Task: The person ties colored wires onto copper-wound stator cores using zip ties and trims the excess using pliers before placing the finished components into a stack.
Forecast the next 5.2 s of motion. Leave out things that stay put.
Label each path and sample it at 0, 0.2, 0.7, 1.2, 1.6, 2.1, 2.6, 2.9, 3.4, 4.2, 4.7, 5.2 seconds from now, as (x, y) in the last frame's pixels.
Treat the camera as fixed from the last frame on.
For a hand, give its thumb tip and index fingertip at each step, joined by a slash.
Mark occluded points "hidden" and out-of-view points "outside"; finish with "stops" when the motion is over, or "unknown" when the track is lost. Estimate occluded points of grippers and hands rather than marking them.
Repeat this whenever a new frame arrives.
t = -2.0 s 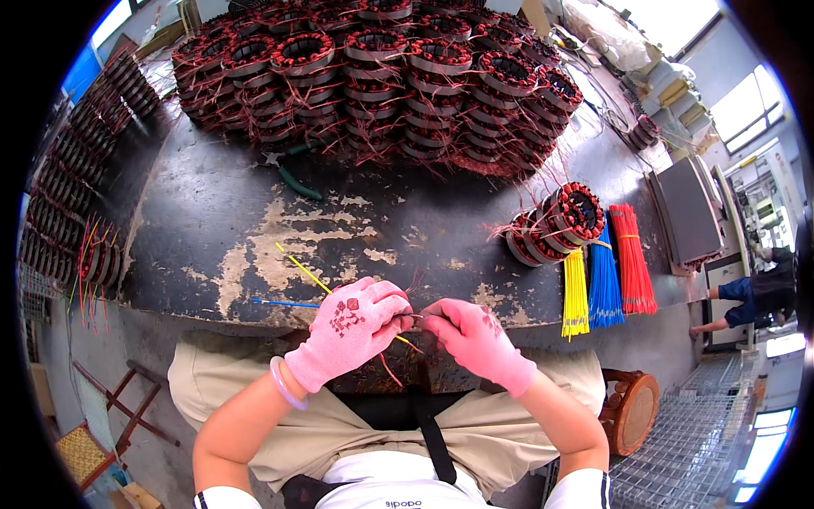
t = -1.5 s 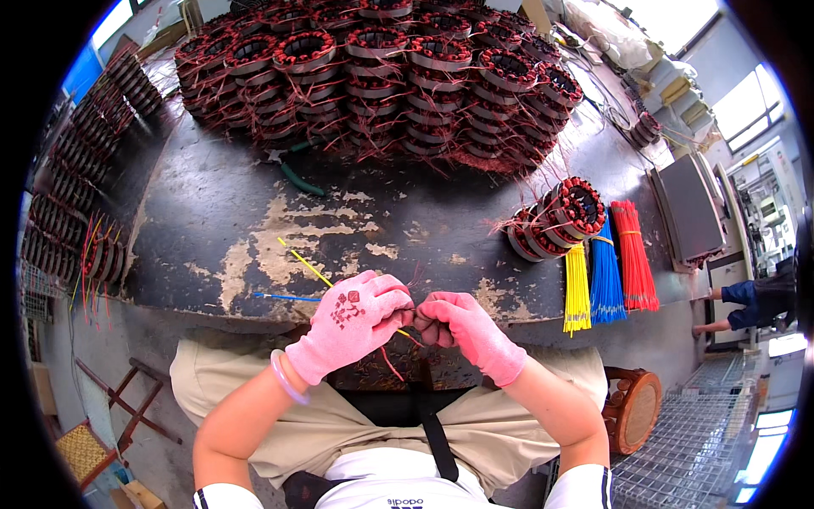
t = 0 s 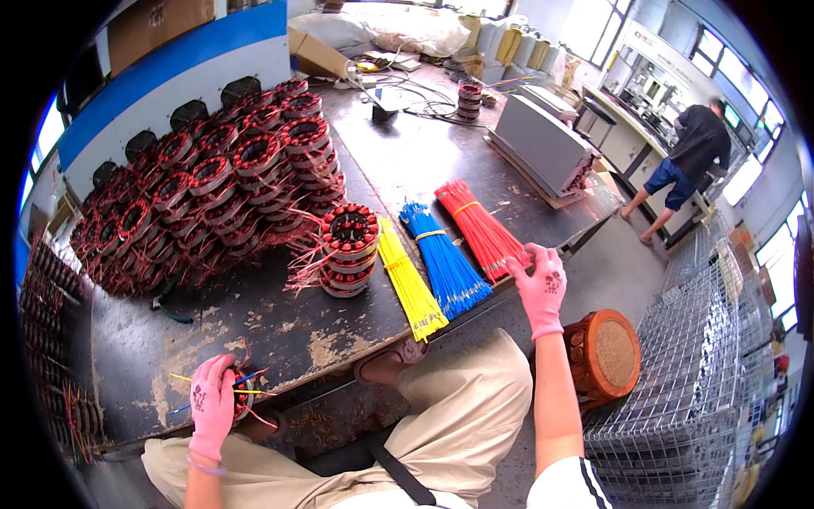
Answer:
copper-wound stator with yellow, blue and red leads: (233, 394) (230, 391) (233, 391) (226, 397) (210, 398) (238, 392) (218, 391) (233, 390) (242, 398) stops
single red wire: hidden hidden (508, 247) (508, 243) (188, 387) (211, 387) (180, 395) (212, 383) (219, 389) (217, 391) stops
left hand: (228, 374)/(229, 359) (225, 373)/(226, 359) (228, 373)/(229, 359) (231, 374)/(219, 352) (212, 386)/(206, 372) (230, 368)/(227, 348) (211, 371)/(201, 350) (226, 369)/(219, 344) (238, 366)/(232, 350) (244, 370)/(239, 358) (249, 376)/(248, 366) (258, 374)/(251, 366)
right hand: (506, 259)/(521, 261) (499, 262)/(508, 262) (510, 250)/(517, 251) (520, 303)/(528, 304) (273, 372)/(278, 367) (266, 373)/(275, 365) (257, 365)/(261, 361) (248, 360)/(254, 358) (268, 355)/(267, 352) (263, 370)/(259, 363) (265, 360)/(256, 354) (263, 360)/(259, 356)

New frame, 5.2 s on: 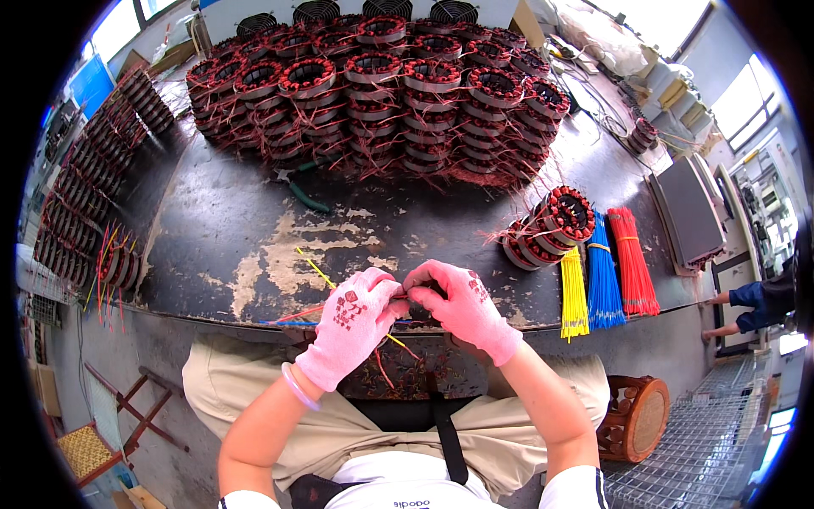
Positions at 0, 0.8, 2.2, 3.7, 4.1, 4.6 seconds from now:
left hand: (399, 305)/(396, 294) (399, 310)/(401, 302) (401, 315)/(403, 306) (387, 317)/(393, 312) (392, 320)/(397, 312) (406, 318)/(399, 307)
right hand: (414, 293)/(409, 287) (418, 311)/(414, 307) (425, 309)/(422, 299) (445, 333)/(448, 314) (418, 330)/(414, 327) (415, 308)/(419, 315)

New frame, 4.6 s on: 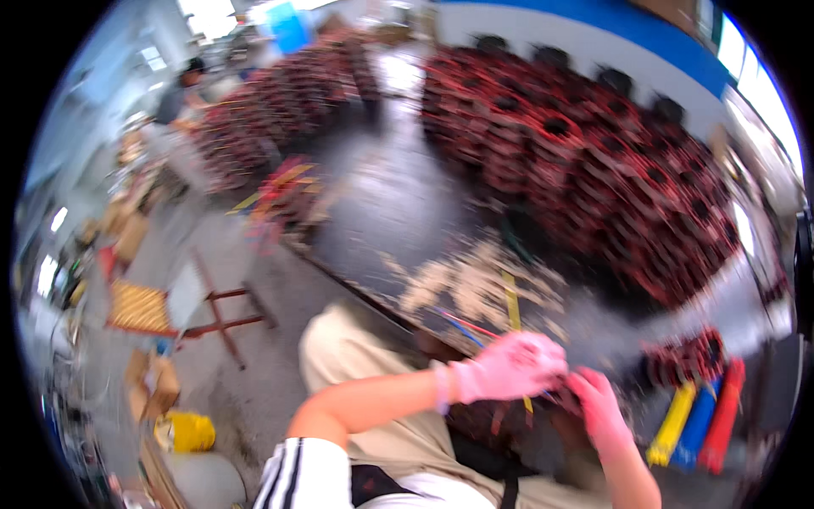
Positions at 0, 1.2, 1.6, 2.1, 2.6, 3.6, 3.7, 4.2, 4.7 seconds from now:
copper-wound stator with yellow, blue and red leads: (519, 379) (524, 369) (526, 368) (535, 361) (501, 347) (499, 331) stops
single red wire: hidden (469, 323) hidden hidden hidden (520, 328) (521, 328) (521, 328) (518, 320)
green-handled cutting pliers: (511, 232) (511, 232) (517, 219) (576, 281) (584, 333) (564, 403) (558, 401) (558, 387) (569, 392)
left hand: (551, 385)/(551, 373) (503, 398)/(550, 353) (522, 399)/(551, 344) (518, 394)/(548, 347) (488, 379)/(519, 329) (482, 363)/(513, 312) (482, 363)/(514, 312) (484, 365)/(513, 311) (484, 363)/(509, 301)
right hand: (562, 380)/(561, 386) (582, 371)/(581, 355) (514, 250)/(533, 246) (581, 296)/(587, 294) (575, 350)/(609, 308) (558, 416)/(539, 400) (553, 411)/(534, 400) (556, 395)/(534, 392) (567, 396)/(543, 393)

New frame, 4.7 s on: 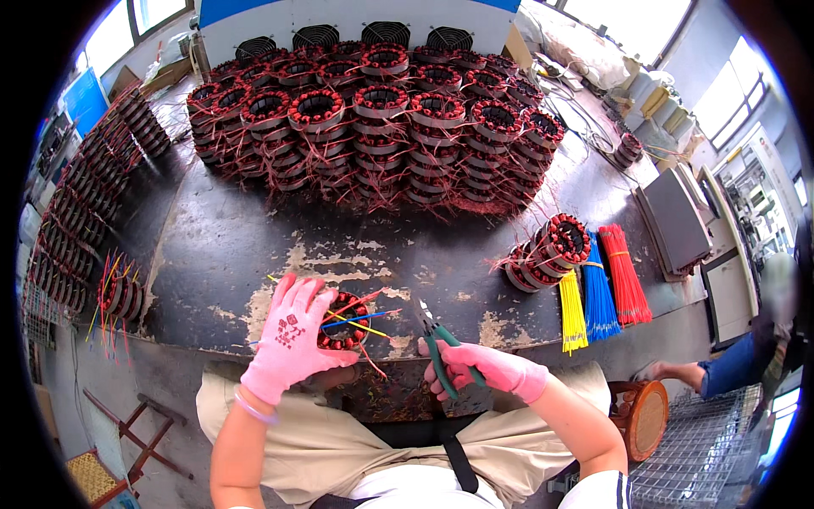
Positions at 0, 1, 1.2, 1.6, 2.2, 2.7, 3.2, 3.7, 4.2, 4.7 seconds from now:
copper-wound stator with yellow, blue and red leads: (340, 322) (336, 318) (336, 319) (333, 320) (327, 314) (328, 314) (250, 310) (241, 321) (165, 299) (108, 283)
single red wire: (354, 304) (342, 293) (342, 293) (331, 289) (320, 287) (322, 287) (250, 281) (237, 292) (164, 309) (114, 321)
green-handled cutting pliers: (440, 342) (427, 356) (420, 352) (427, 336) (416, 348) (423, 335) (314, 220) (297, 219) stops
left hand: (347, 358)/(334, 291) (353, 349)/(330, 288) (355, 349)/(330, 289) (358, 343)/(320, 287) (355, 334)/(307, 285) (354, 334)/(309, 286) (272, 331)/(237, 282) (263, 338)/(228, 290) (187, 322)/(145, 277) (118, 282)/(94, 259)
right hand: (441, 347)/(420, 354) (431, 354)/(410, 369) (423, 351)/(404, 367) (427, 341)/(408, 351) (417, 346)/(401, 364) (422, 341)/(415, 346) (314, 238)/(328, 211) (392, 302)/(376, 270) (394, 331)/(382, 301) (401, 330)/(388, 301)

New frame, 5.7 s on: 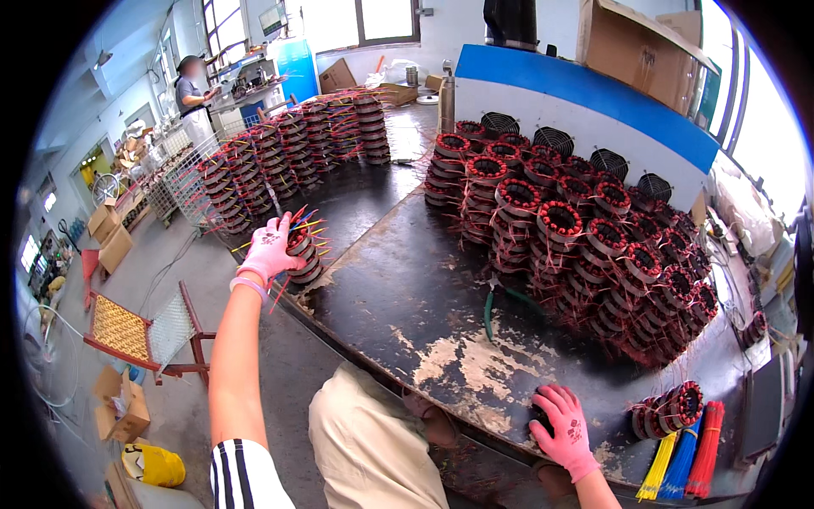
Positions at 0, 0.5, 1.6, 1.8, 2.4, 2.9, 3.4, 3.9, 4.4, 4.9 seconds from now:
copper-wound stator with yellow, blue and red leads: (294, 242) (292, 242) (292, 241) (295, 240) (294, 241) (317, 232) (296, 245) stops
short stack of copper-wound stators: (659, 415) (659, 415) (659, 415) (659, 415) (659, 415) (659, 415) (657, 413) (610, 406) (560, 353) (528, 357)
copper-wound stator core: (686, 403) (686, 403) (686, 403) (686, 403) (686, 403) (686, 403) (690, 405) (649, 395) (592, 337) (559, 345)
left hand: (301, 265)/(285, 211) (308, 267)/(292, 214) (306, 245)/(286, 210) (310, 250)/(285, 210) (302, 267)/(286, 208) (306, 259)/(295, 204) (399, 328)/(390, 285) (452, 370)/(447, 324) (459, 375)/(457, 331) (485, 423)/(487, 380)
right hand: (533, 425)/(537, 399) (535, 423)/(540, 397) (536, 422)/(539, 399) (536, 422)/(539, 398) (536, 421)/(539, 399) (537, 419)/(545, 397) (656, 425)/(686, 413) (599, 408)/(634, 379) (553, 350)/(584, 331) (564, 346)/(557, 335)

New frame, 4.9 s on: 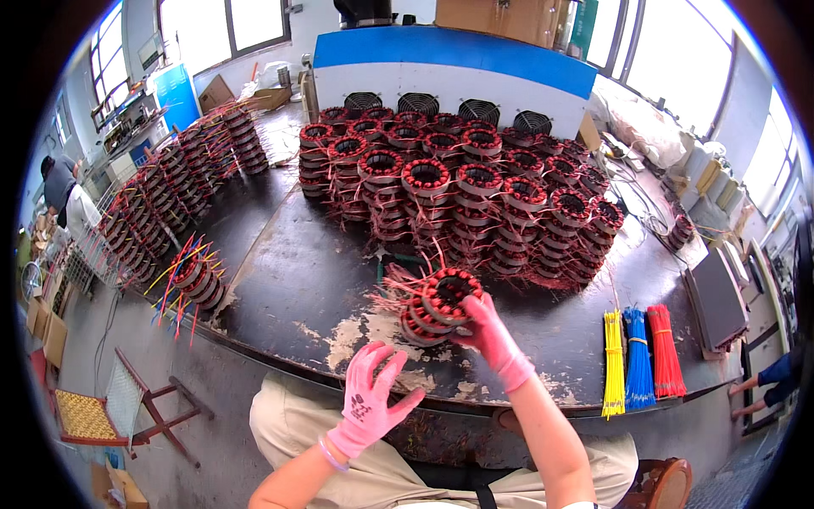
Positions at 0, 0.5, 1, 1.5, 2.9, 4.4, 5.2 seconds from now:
short stack of copper-wound stators: (432, 316) (332, 293) (350, 251) (341, 254) stops
copper-wound stator core: (452, 295) (336, 266) (359, 231) (439, 349) (477, 392) (482, 391) (473, 382)
left hand: (412, 389)/(393, 348) (347, 308)/(305, 281) (367, 251)/(341, 220) (420, 374)/(425, 356) (468, 376)/(482, 365) (491, 387)/(493, 378) (495, 392)/(497, 383)
right hand: (463, 295)/(458, 287) (358, 283)/(364, 276) (450, 381)/(435, 367) (600, 419)/(573, 432) (500, 404)/(504, 398) (511, 385)/(509, 376) (504, 392)/(508, 374)

